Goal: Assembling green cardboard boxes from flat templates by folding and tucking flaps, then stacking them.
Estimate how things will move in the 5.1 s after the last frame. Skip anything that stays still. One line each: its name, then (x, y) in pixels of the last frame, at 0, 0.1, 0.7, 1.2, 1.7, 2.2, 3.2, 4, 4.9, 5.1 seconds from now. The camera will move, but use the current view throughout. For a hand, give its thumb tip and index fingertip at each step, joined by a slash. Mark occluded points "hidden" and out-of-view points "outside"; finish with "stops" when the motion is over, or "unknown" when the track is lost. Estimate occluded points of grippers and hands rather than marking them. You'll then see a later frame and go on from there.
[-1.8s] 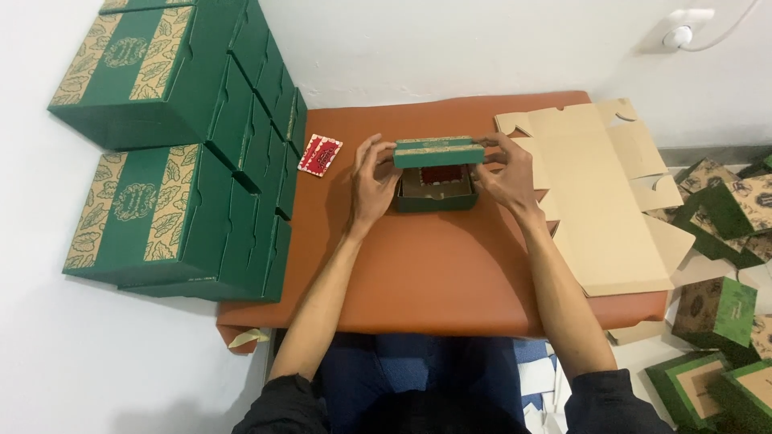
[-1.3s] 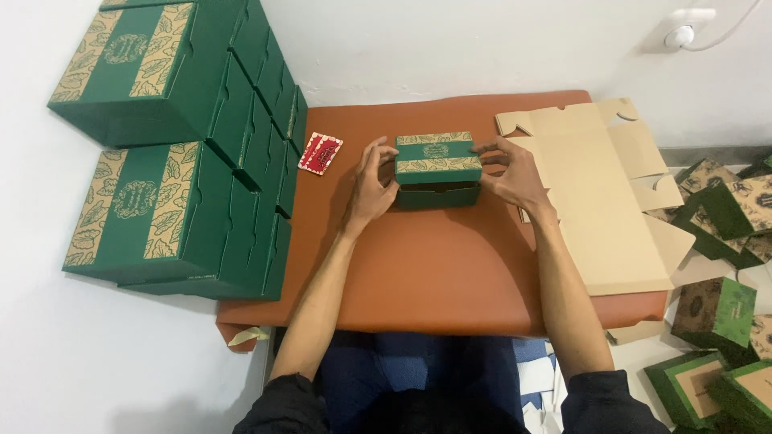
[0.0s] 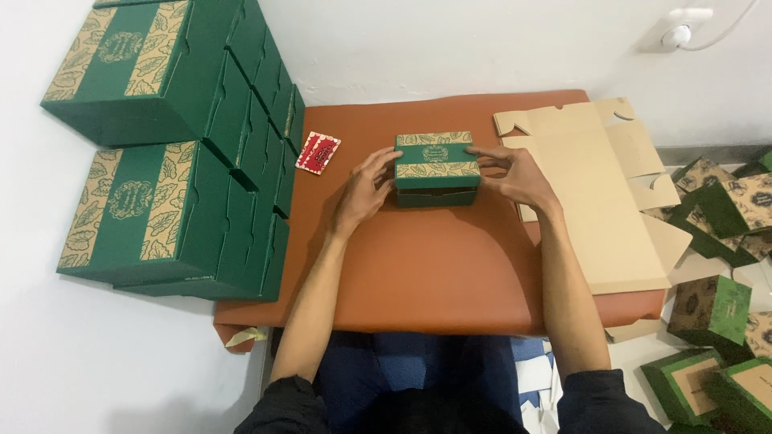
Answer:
green box with leaf-patterned lid: (435, 169) (436, 169) (435, 169) (435, 169) (437, 170) (434, 163) (98, 201) (111, 176) stops
flat cardboard box template: (589, 192) (589, 192) (589, 192) (589, 192) (589, 192) (589, 192) (589, 192) (589, 192) (582, 185) (586, 174)
left hand: (392, 180)/(403, 151) (391, 185)/(403, 153) (397, 181)/(411, 173) (401, 189)/(411, 179) (417, 212)/(412, 177) (412, 203)/(411, 174) (237, 244)/(125, 237) (448, 192)/(446, 178) (512, 174)/(498, 167) (512, 172)/(496, 164)
right hand: (474, 184)/(470, 149) (479, 186)/(469, 149) (465, 187)/(460, 164) (462, 186)/(459, 167) (458, 203)/(458, 168) (461, 186)/(459, 157) (189, 172)/(185, 134) (479, 117)/(476, 99) (641, 136)/(653, 135) (659, 122)/(673, 122)

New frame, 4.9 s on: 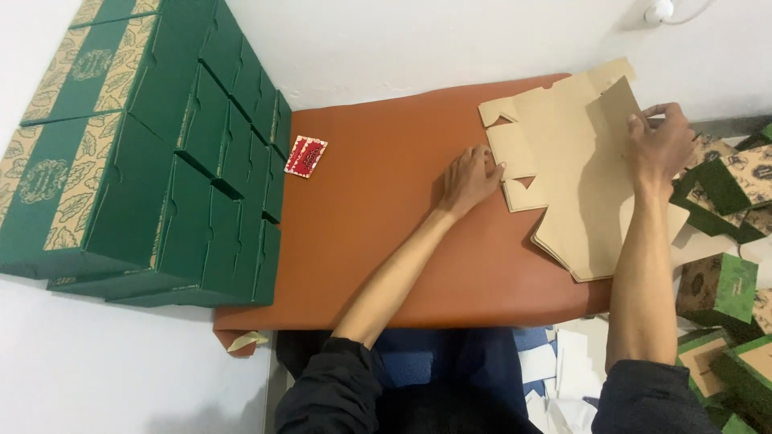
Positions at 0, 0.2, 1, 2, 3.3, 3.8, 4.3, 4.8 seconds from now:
flat cardboard box template: (574, 171) (576, 160) (425, 178) (417, 172) stops
left hand: (502, 165)/(488, 159) (500, 164)/(485, 156) (368, 157)/(364, 140) (418, 203)/(408, 162) (394, 181)/(395, 194) (418, 214)/(414, 212) (419, 209)/(402, 212) (383, 218)/(378, 215)
right hand: (634, 116)/(646, 115) (649, 101)/(664, 101) (482, 138)/(492, 117) (471, 184)/(486, 186) (449, 226)/(444, 216) (447, 226)/(443, 218) (436, 216)/(440, 209) (483, 217)/(473, 211)

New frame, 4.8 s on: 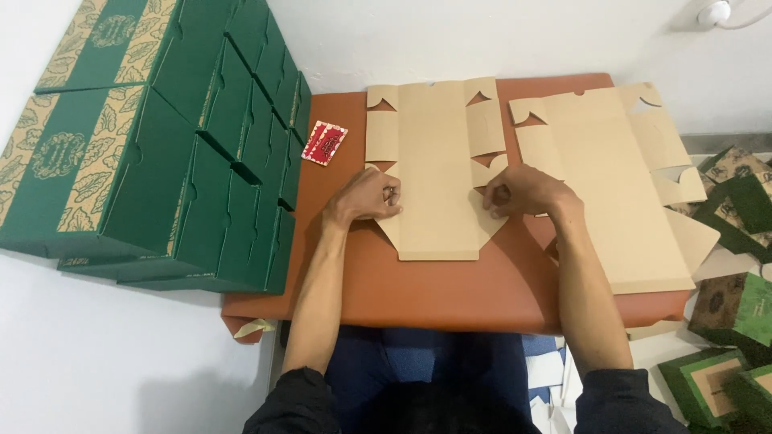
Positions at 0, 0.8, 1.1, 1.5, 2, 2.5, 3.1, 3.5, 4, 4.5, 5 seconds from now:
left hand: (395, 211)/(390, 208) (421, 268)/(415, 225) (419, 248)/(413, 225) (427, 254)/(416, 224) (428, 224)/(414, 208) (392, 177)/(377, 159) (379, 148)/(377, 156) (423, 185)/(423, 174) (434, 196)/(429, 166) (406, 182)/(422, 147) (398, 185)/(404, 157)
right hand: (500, 218)/(489, 211) (463, 269)/(457, 240) (458, 252)/(457, 241) (454, 254)/(457, 241) (482, 171)/(491, 152) (458, 166)/(467, 144) (463, 182)/(456, 178) (464, 182)/(456, 177) (455, 190)/(451, 176) (468, 187)/(458, 151) (485, 175)/(481, 150)

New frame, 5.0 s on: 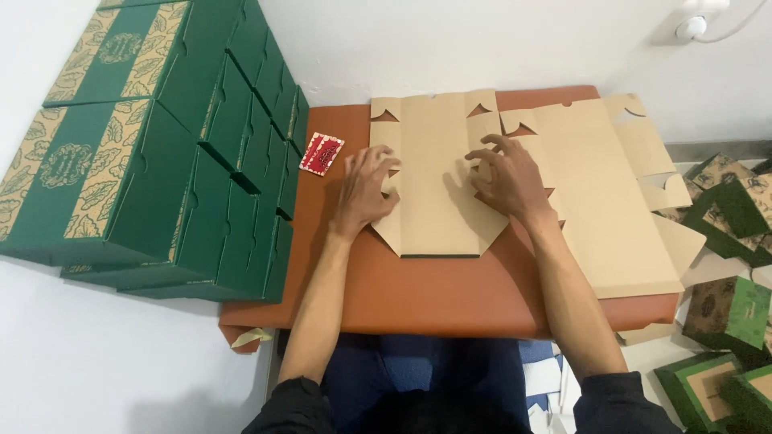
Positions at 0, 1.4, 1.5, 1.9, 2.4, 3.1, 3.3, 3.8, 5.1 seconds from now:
flat cardboard box template: (437, 171) (443, 151) (444, 151) (436, 162) (438, 168) (434, 167) (434, 169) (435, 169) (435, 185)
left hand: (392, 195)/(398, 167) (405, 194)/(382, 147) (410, 188)/(385, 141) (404, 172)/(373, 133) (428, 184)/(423, 158) (427, 184)/(419, 155) (414, 176)/(391, 143) (412, 185)/(385, 127) (396, 198)/(401, 184)
right hand: (477, 184)/(472, 160) (489, 168)/(490, 162) (481, 156)/(483, 149) (472, 163)/(489, 125) (438, 179)/(450, 151) (443, 175)/(449, 150) (461, 162)/(465, 140) (457, 183)/(477, 120) (475, 190)/(472, 179)

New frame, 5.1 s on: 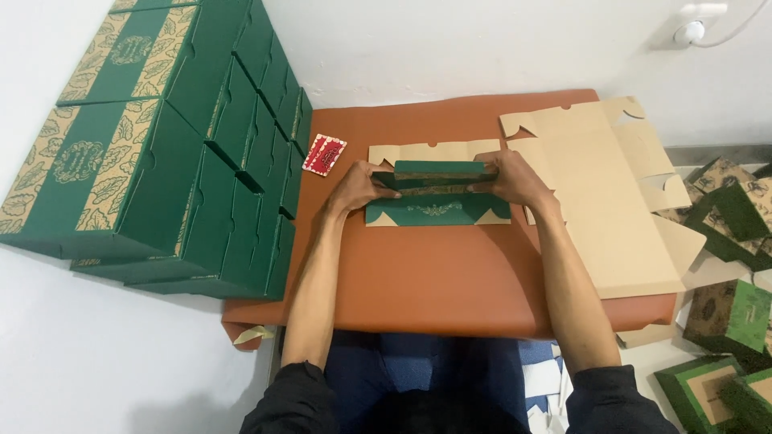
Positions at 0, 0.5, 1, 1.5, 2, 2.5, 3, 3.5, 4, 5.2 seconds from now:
flat cardboard box template: (437, 184) (437, 172) (434, 177) (434, 182) (434, 182) (434, 181) (427, 199) (433, 222) (428, 208) (427, 175)
left hand: (398, 197)/(403, 183) (403, 177)/(404, 172) (380, 196)/(402, 190) (406, 204)/(419, 191) (420, 197)/(421, 189) (434, 196)/(434, 179) (421, 214)/(426, 198) (429, 243)/(427, 214) (396, 211)/(412, 171) (377, 164)/(368, 124)
right hand: (476, 190)/(473, 178) (479, 173)/(467, 170) (507, 207)/(453, 192) (512, 201)/(459, 199) (457, 193)/(448, 177) (448, 180)/(449, 179) (441, 184)/(431, 174) (439, 204)/(440, 186) (466, 198)/(479, 183) (478, 187)/(484, 173)

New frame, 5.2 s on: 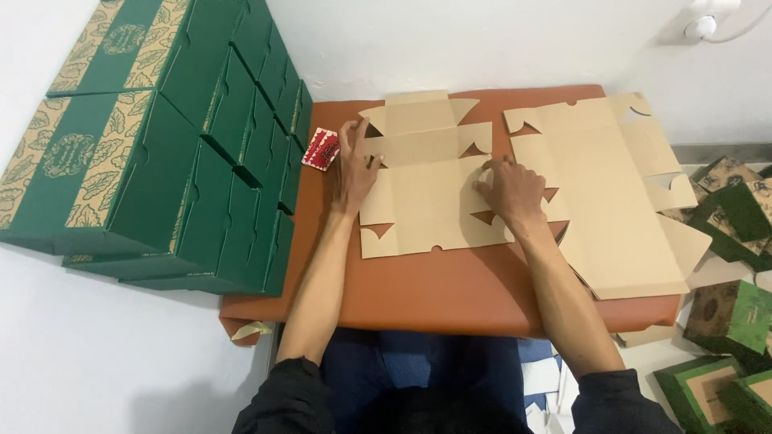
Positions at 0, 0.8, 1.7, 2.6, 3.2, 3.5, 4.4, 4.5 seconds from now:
left hand: (378, 161)/(368, 120) (418, 238)/(418, 208) (383, 188)/(367, 220) (422, 208)/(418, 222) (398, 249)/(399, 228) (415, 260)/(416, 224) (434, 194)/(427, 163) (438, 195)/(430, 165)
right hand: (480, 185)/(486, 171) (471, 193)/(475, 187) (454, 245)/(453, 229) (444, 233)/(437, 222) (476, 235)/(467, 214) (456, 259)/(438, 220) (431, 195)/(429, 165) (430, 196)/(430, 166)

